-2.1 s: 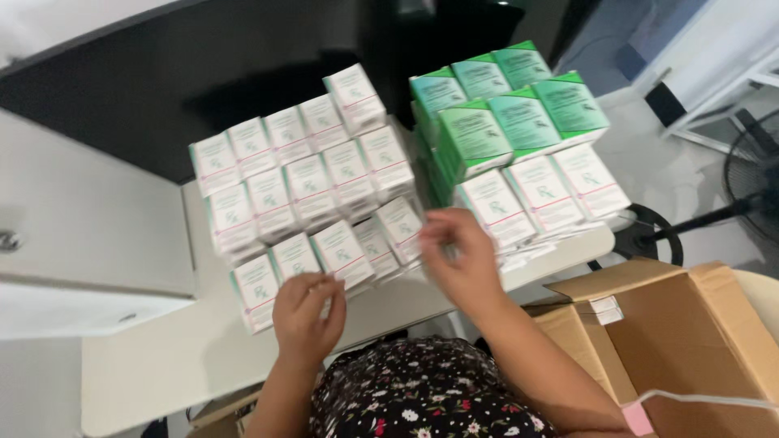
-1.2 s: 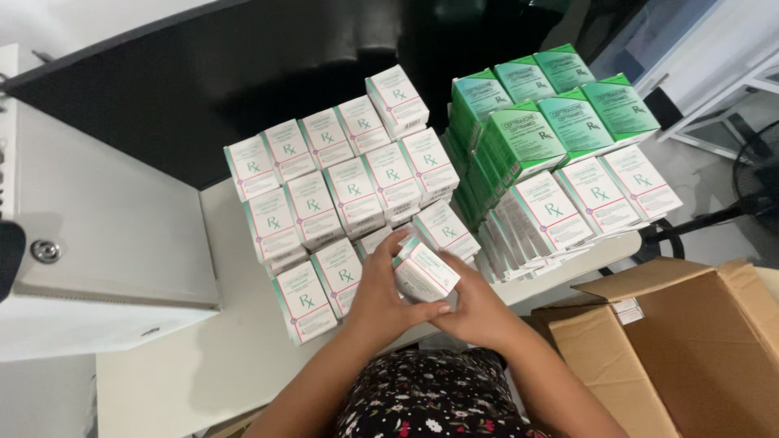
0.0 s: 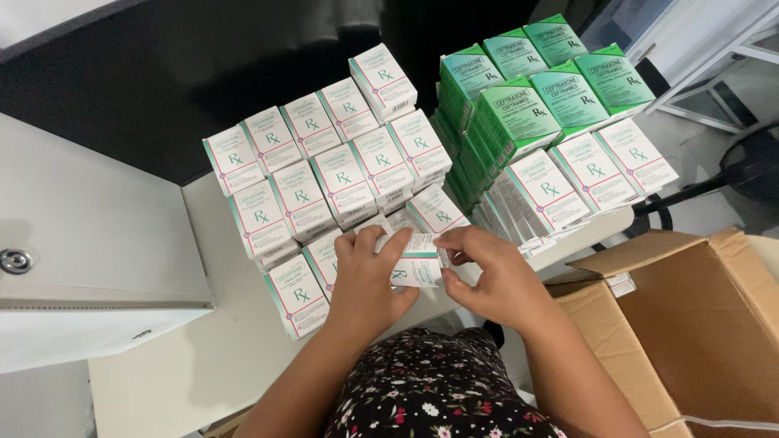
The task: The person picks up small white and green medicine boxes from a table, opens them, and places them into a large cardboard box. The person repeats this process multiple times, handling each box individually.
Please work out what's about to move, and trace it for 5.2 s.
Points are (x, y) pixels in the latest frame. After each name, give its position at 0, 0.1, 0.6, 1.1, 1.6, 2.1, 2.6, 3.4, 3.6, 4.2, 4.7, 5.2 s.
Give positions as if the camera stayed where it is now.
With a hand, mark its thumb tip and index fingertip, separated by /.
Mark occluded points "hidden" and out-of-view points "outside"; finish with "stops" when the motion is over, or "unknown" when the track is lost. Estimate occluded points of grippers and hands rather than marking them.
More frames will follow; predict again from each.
small white Rx medicine box: (411, 260) (413, 258) (423, 251) (413, 243) (415, 234) (405, 243) (400, 237) (425, 252) (434, 265) (459, 273) (484, 274) (624, 298)
left hand: (411, 288)/(408, 232) (413, 287)/(408, 230) (430, 278)/(413, 223) (420, 253)/(386, 224) (405, 243)/(418, 257) (411, 271)/(405, 232) (391, 258)/(391, 202) (431, 296)/(427, 234) (426, 283)/(433, 234) (454, 264)/(455, 230) (491, 270)/(478, 221) (650, 304)/(666, 257)
right hand: (448, 274)/(441, 244) (457, 268)/(445, 244) (465, 255)/(448, 254) (456, 253)/(462, 246) (458, 249)/(444, 223) (442, 254)/(436, 251) (488, 225)/(478, 233) (468, 251)/(467, 222) (468, 248)/(477, 218) (508, 251)/(520, 228) (516, 262)/(519, 253) (647, 302)/(656, 285)

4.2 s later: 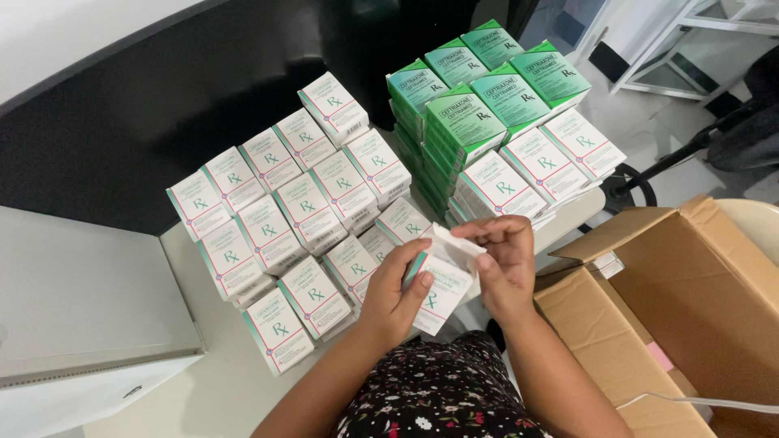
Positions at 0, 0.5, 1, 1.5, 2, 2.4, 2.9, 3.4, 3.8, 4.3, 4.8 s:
small white Rx medicine box: (438, 285) (467, 279) (627, 282) (634, 309) (605, 305) (604, 305) (601, 304) (592, 310) (585, 312) (561, 297) hidden
left hand: (429, 277)/(425, 243) (466, 278)/(447, 232) (626, 291)/(633, 243) (641, 305)/(642, 287) (587, 331)/(585, 318) (568, 329)/(566, 314) (510, 346)/(509, 331) (512, 371)/(512, 356) (529, 363)/(530, 345) (533, 357)/(529, 342) (547, 344)/(547, 325)
right hand: (478, 258)/(486, 234) (490, 267)/(490, 258) (626, 288)/(631, 270) (630, 306)/(650, 305) (597, 301)/(616, 307) (595, 305)/(619, 305) (592, 302)/(617, 313) (588, 302)/(599, 310) (580, 303)/(595, 311) (547, 284)/(548, 287) (543, 304)/(553, 298)

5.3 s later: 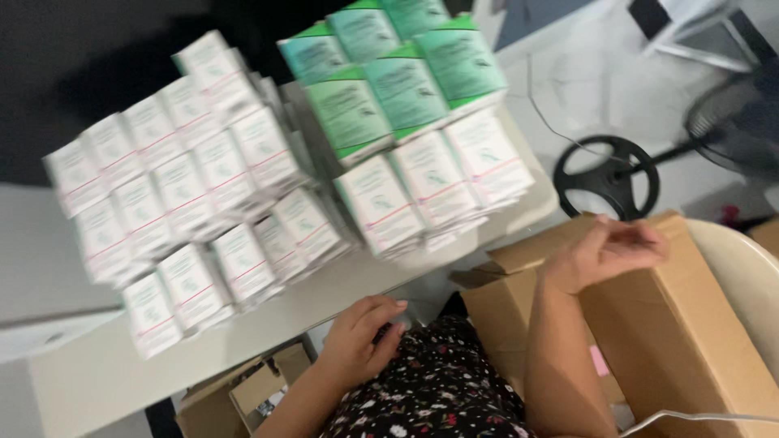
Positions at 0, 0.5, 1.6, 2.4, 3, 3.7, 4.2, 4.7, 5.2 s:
small white Rx medicine box: (307, 223) (270, 229) (277, 271) (281, 269) (273, 271) (289, 265) (416, 296) (494, 346) (592, 299)
left hand: (401, 328)/(401, 307) (195, 325)/(184, 321) (284, 317)/(240, 242) (280, 291)/(241, 244) (280, 288)/(246, 243) (304, 287)/(267, 234) (409, 303)/(401, 269) (499, 367)/(487, 321) (564, 327)/(612, 275)
right hand: (600, 224)/(630, 232) (260, 263)/(263, 205) (266, 274)/(269, 240) (286, 279)/(294, 266) (266, 281)/(276, 268) (278, 298)/(269, 266) (402, 332)/(426, 323) (493, 372)/(516, 363) (601, 310)/(612, 288)

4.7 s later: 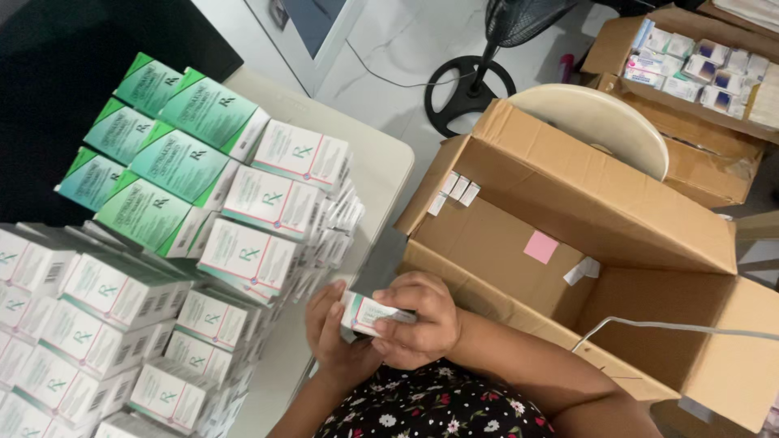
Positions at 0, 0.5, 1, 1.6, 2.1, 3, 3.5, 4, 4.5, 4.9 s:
small white Rx medicine box: (374, 316) (472, 205) (464, 217) (455, 206) (456, 204) hidden hidden hidden hidden hidden
small white Rx medicine box: (213, 319) (213, 319) (213, 319) (213, 319) (213, 319) (213, 319) (213, 319) (205, 312) (193, 357) (194, 377)
left hand: (392, 328)/(338, 306) (461, 246)/(460, 182) (448, 237)/(443, 207) (438, 245)/(437, 231) (435, 258)/(434, 246) (306, 336)/(294, 339) (155, 422)/(129, 414) outside/(146, 428) (205, 406)/(104, 389) (168, 428)/(104, 411)
right hand: (378, 340)/(382, 321) (474, 213)/(475, 189) (460, 215)/(470, 207) (447, 200)/(463, 198) (447, 204)/(463, 204) (394, 180)/(423, 162) (170, 376)/(145, 343) (203, 337)/(192, 289) (178, 400)/(178, 353) (200, 387)/(181, 361)

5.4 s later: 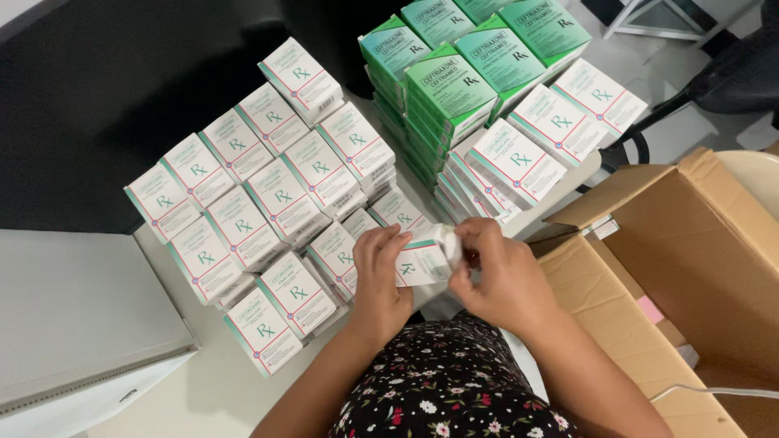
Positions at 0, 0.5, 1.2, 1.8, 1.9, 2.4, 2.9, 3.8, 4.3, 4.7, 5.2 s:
small white Rx medicine box: (422, 257) (427, 265) (413, 239) (408, 245) (409, 245) (408, 248) (419, 253) (424, 248) (431, 248) (436, 251) (430, 243)
folded paper leaflet: hidden hidden (445, 232) (460, 229) (461, 229) (459, 225) (461, 224) (438, 230) (462, 220) (475, 219) (440, 235)
left hand: (399, 282)/(409, 236) (430, 277)/(410, 234) (381, 265)/(403, 215) (393, 262)/(399, 214) (397, 263)/(399, 215) (404, 266)/(398, 217) (427, 280)/(405, 221) (438, 270)/(407, 218) (439, 274)/(421, 227) (442, 276)/(432, 228) (439, 267)/(409, 210)
right hand: (459, 266)/(470, 233) (477, 268)/(447, 257) (439, 259)/(438, 254) (473, 237)/(474, 234) (472, 236)/(475, 238) (469, 229)/(476, 228) (465, 229)/(465, 222) (439, 240)/(439, 223) (484, 207)/(490, 210) (460, 229)/(490, 210) (428, 262)/(433, 219)

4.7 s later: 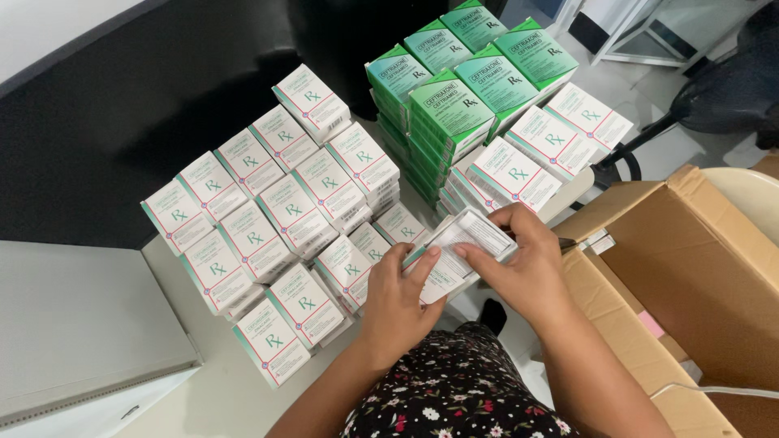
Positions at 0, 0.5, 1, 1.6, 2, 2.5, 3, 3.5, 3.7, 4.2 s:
folded paper leaflet: (475, 237) (441, 252) (441, 252) (429, 264) (451, 256) (474, 241) (479, 235) (466, 238) (461, 238) (428, 256)
left hand: (442, 294)/(433, 245) (440, 284)/(412, 228) (437, 286)/(420, 234) (438, 282)/(411, 260) (438, 284)/(430, 249) (443, 296)/(431, 240) (443, 297)/(430, 235) (445, 292)/(428, 236) (444, 291)/(424, 235) (443, 291)/(408, 229)
right hand: (461, 247)/(489, 228) (430, 279)/(435, 236) (453, 254)/(463, 253) (442, 297)/(447, 285) (463, 268)/(475, 248) (490, 230)/(503, 202) (469, 253)/(489, 202) (453, 256)/(469, 201) (451, 258)/(463, 197) (438, 281)/(427, 247)

